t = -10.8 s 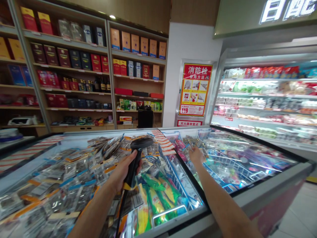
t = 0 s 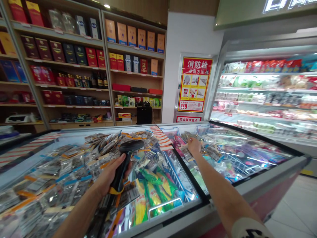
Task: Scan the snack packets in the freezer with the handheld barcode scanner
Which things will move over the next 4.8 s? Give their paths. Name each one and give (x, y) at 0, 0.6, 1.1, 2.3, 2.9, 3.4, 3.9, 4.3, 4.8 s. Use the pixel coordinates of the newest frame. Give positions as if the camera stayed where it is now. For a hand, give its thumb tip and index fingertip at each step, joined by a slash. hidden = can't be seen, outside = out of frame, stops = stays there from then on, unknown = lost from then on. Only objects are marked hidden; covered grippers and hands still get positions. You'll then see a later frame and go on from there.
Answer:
black and yellow barcode scanner: (124, 162) (108, 166) (107, 168) (125, 169) (125, 170) (127, 171) (129, 171) (127, 169) (126, 169)
clear snack packet with tan edge: hidden hidden hidden (153, 154) (156, 153) (162, 147) (162, 148) (180, 150) (192, 148)
left hand: (127, 155)/(130, 162) (110, 157)/(116, 164) (108, 159)/(115, 166) (128, 160)/(131, 170) (127, 160)/(132, 168) (131, 162)/(133, 172) (132, 163)/(135, 172) (128, 162)/(132, 167) (129, 161)/(131, 170)
right hand: (189, 140)/(190, 139) (129, 189)/(130, 169) (131, 184)/(125, 173) (154, 153)/(159, 149) (163, 157)/(157, 153) (165, 143)/(166, 144) (166, 145)/(166, 143) (182, 145)/(183, 145) (191, 144)/(191, 144)

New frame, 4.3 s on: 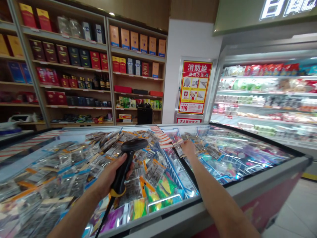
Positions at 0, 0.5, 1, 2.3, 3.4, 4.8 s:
black and yellow barcode scanner: (126, 163) (126, 162) (122, 164) (127, 166) (116, 163) (120, 165)
clear snack packet with tan edge: (179, 148) (192, 147) hidden hidden hidden hidden
orange-edged packet of dark snacks: (154, 173) (154, 173) (151, 170) (165, 145) hidden hidden
left hand: (128, 155)/(131, 161) (128, 154)/(131, 163) (125, 156)/(130, 164) (128, 158)/(132, 169) (119, 155)/(122, 164) (124, 156)/(127, 165)
right hand: (182, 143)/(183, 144) (191, 143)/(191, 142) (153, 176)/(147, 162) (166, 145)/(166, 143) (145, 159)/(146, 153) unknown

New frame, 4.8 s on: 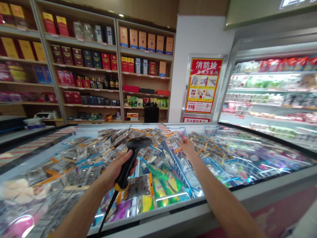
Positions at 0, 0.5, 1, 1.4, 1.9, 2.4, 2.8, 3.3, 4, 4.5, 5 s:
orange-edged packet of dark snacks: (139, 186) (139, 186) (139, 186) (140, 176) (156, 162) (164, 152) (170, 144) (179, 144) (192, 144) hidden hidden
clear packet of brown snacks: hidden hidden hidden hidden hidden hidden hidden hidden hidden (147, 152) (156, 147)

